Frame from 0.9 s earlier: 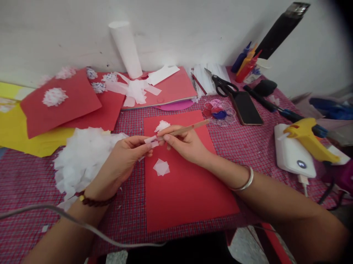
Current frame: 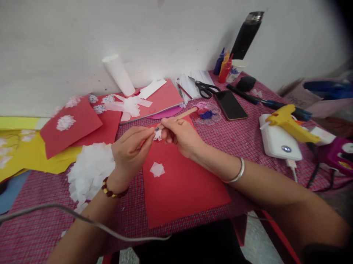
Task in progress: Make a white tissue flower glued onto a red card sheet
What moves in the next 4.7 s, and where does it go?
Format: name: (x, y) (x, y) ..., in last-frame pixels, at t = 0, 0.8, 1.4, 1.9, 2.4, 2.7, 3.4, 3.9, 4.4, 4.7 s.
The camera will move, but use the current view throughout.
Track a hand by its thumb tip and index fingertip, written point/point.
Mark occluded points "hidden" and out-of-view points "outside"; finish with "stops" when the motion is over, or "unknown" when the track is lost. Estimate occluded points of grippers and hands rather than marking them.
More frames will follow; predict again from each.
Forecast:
wooden craft stick: (178, 117) (179, 115) (176, 117) (171, 121) (181, 116) (179, 116) (178, 117) (163, 136) (163, 133) (159, 135)
white tissue square: (156, 129) (166, 129) (163, 134) (162, 135) hidden hidden hidden hidden hidden hidden
white tissue square: hidden hidden hidden hidden hidden hidden (112, 143) (143, 150) (142, 150) (137, 150)
left hand: (153, 134)/(157, 132) (158, 139)/(163, 136) (158, 134)/(158, 135) (158, 133)/(157, 136) (153, 127)/(154, 132) (130, 156)/(132, 158) (116, 145)/(111, 144) (144, 150)/(144, 148) (138, 148)/(142, 148) (141, 150)/(138, 149)
right hand: (160, 117)/(161, 129) (171, 115)/(171, 121) (165, 123)/(167, 129) (161, 127)/(163, 133) (171, 115)/(174, 121) (167, 118)/(169, 124) (165, 119)/(168, 125) (150, 141)/(149, 145) (152, 137)/(152, 140) (148, 140)/(150, 139)

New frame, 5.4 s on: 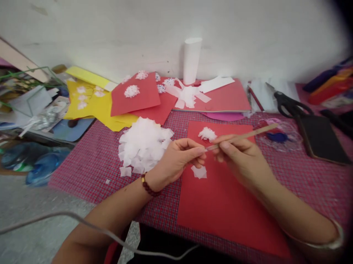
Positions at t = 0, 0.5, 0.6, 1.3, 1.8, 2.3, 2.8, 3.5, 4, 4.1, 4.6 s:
wooden craft stick: (242, 137) (245, 124) (246, 124) (239, 121) (228, 126) (252, 123) (246, 124) (236, 139) (234, 142) (235, 142) (237, 138)
white tissue square: (204, 150) (219, 133) (218, 133) (212, 133) (207, 132) hidden hidden hidden hidden hidden hidden
white tissue square: hidden hidden hidden (178, 146) (178, 146) (178, 146) (178, 146) (195, 138) (199, 143) (200, 143) (203, 142)
left hand: (205, 150)/(200, 155) (200, 133)/(200, 136) (202, 135)/(203, 137) (204, 131)/(204, 133) (205, 128)/(204, 131) (195, 128)/(196, 128) (180, 148)/(179, 145) (201, 142)/(198, 141) (202, 144)/(199, 142) (201, 142)/(199, 142) (204, 141)/(199, 139)
right hand: (216, 143)/(213, 143) (232, 121)/(230, 126) (230, 122)/(229, 127) (219, 125)/(218, 132) (212, 132)/(209, 135) (236, 119)/(235, 123) (230, 120)/(230, 125) (218, 140)/(213, 139) (215, 141)/(210, 141) (216, 141)/(210, 140) (224, 137)/(215, 136)

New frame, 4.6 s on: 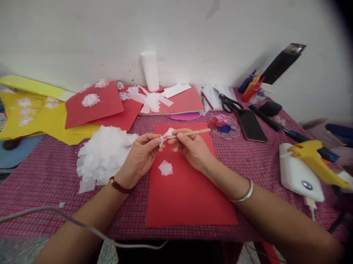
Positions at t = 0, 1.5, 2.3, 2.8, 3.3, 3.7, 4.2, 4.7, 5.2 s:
wooden craft stick: (188, 133) (196, 122) (184, 128) (199, 123) (196, 127) (197, 126) (188, 130) (189, 130) (187, 134)
white tissue square: (162, 141) (178, 132) (169, 133) hidden hidden hidden hidden hidden hidden
white tissue square: hidden (145, 148) (145, 148) (145, 148) (147, 140) (149, 134) (165, 141) (168, 143) (159, 145)
left hand: (163, 140)/(159, 139) (172, 133)/(170, 135) (169, 125)/(172, 127) (166, 125)/(168, 126) (146, 153)/(148, 155) (152, 136)/(149, 138) (161, 139)/(162, 139) (165, 144)/(163, 146) (162, 146)/(158, 143)
right hand: (177, 134)/(173, 134) (187, 120)/(186, 125) (175, 130)/(172, 136) (191, 119)/(189, 124) (187, 123)/(187, 128) (185, 124)/(184, 127) (178, 130)/(176, 132) (179, 130)/(178, 132) (177, 133)/(176, 136)

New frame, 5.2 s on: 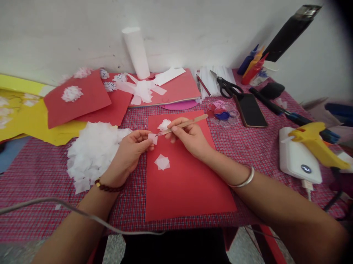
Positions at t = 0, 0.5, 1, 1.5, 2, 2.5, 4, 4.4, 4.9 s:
wooden craft stick: (182, 125) (180, 129) (181, 125) (184, 126) (181, 122) (180, 129) (184, 119) (199, 111) (200, 113)
white tissue square: (153, 139) (154, 139) (153, 137) (158, 141) (155, 138) (164, 149) (171, 126) hidden hidden
left hand: (156, 140)/(152, 137) (157, 139)/(155, 140) (152, 140)/(152, 134) (158, 138)/(156, 140) (156, 139)/(154, 142) (168, 152)/(170, 142) (172, 125)/(169, 128) (166, 123)/(168, 119) (163, 170)/(164, 163)
right hand: (171, 126)/(169, 128) (167, 131)/(166, 133) (170, 124)/(170, 127) (170, 123)/(167, 129) (169, 128)/(166, 128) (169, 126)/(174, 136) (172, 120)/(175, 127) (192, 104)/(190, 113) (189, 103)/(189, 115)

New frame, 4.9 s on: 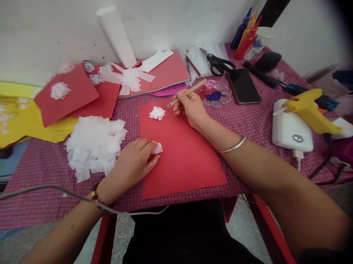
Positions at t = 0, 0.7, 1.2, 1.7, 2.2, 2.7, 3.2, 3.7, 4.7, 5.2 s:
wooden craft stick: (187, 93) (186, 93) (176, 100) (167, 108) (164, 111) (158, 120) (158, 119) (157, 115) (170, 111) (183, 92)
white tissue square: (157, 148) (154, 144) (146, 143) (149, 149) (140, 144) (139, 136) (137, 135) (131, 129) (168, 129) (166, 110)
left hand: (156, 154)/(157, 148) (152, 143)/(154, 147) (146, 139)/(146, 133) (148, 142)/(153, 144) (141, 137)/(141, 143) (143, 139)/(141, 131) (135, 139)/(134, 126) (133, 130)/(132, 130) (154, 144)/(158, 127) (162, 114)/(162, 115)
right hand: (174, 84)/(177, 97) (173, 86)/(175, 98) (162, 94)/(165, 107) (156, 104)/(159, 115) (153, 109)/(156, 119) (146, 124)/(144, 129) (145, 123)/(145, 128) (143, 117)/(144, 123) (163, 115)/(166, 121) (169, 95)/(171, 102)

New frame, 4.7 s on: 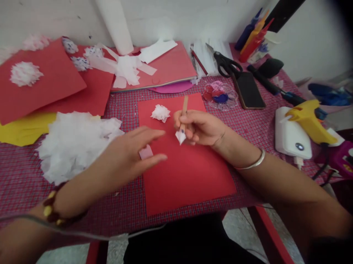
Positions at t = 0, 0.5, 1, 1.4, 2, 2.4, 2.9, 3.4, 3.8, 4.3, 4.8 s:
wooden craft stick: (184, 115) (196, 93) (187, 96) (186, 104) (198, 95) (196, 98) (193, 101) (187, 113) (183, 113) stops
white tissue square: (180, 136) (174, 112) (165, 113) hidden hidden hidden hidden hidden hidden hidden hidden
white tissue square: (146, 153) (146, 153) (146, 153) (146, 153) (146, 153) (146, 153) (146, 150) (148, 131) stops
left hand: (163, 153)/(166, 132) (166, 115)/(166, 116) (165, 111)/(163, 114) (165, 100)/(158, 111) (146, 157)/(146, 150) (139, 141)/(141, 146) (138, 155)/(141, 159) (147, 132)/(142, 136) (143, 132)/(147, 127) (149, 128)/(147, 131) (147, 131)/(147, 130)
right hand: (176, 120)/(177, 126) (180, 94)/(181, 104) (166, 105)/(168, 112) (165, 111)/(165, 116) (178, 93)/(181, 102) (176, 96)/(179, 105) (174, 101)/(177, 108) (164, 120)/(163, 125) (162, 119)/(161, 124) (163, 119)/(162, 124) (164, 119)/(162, 121)

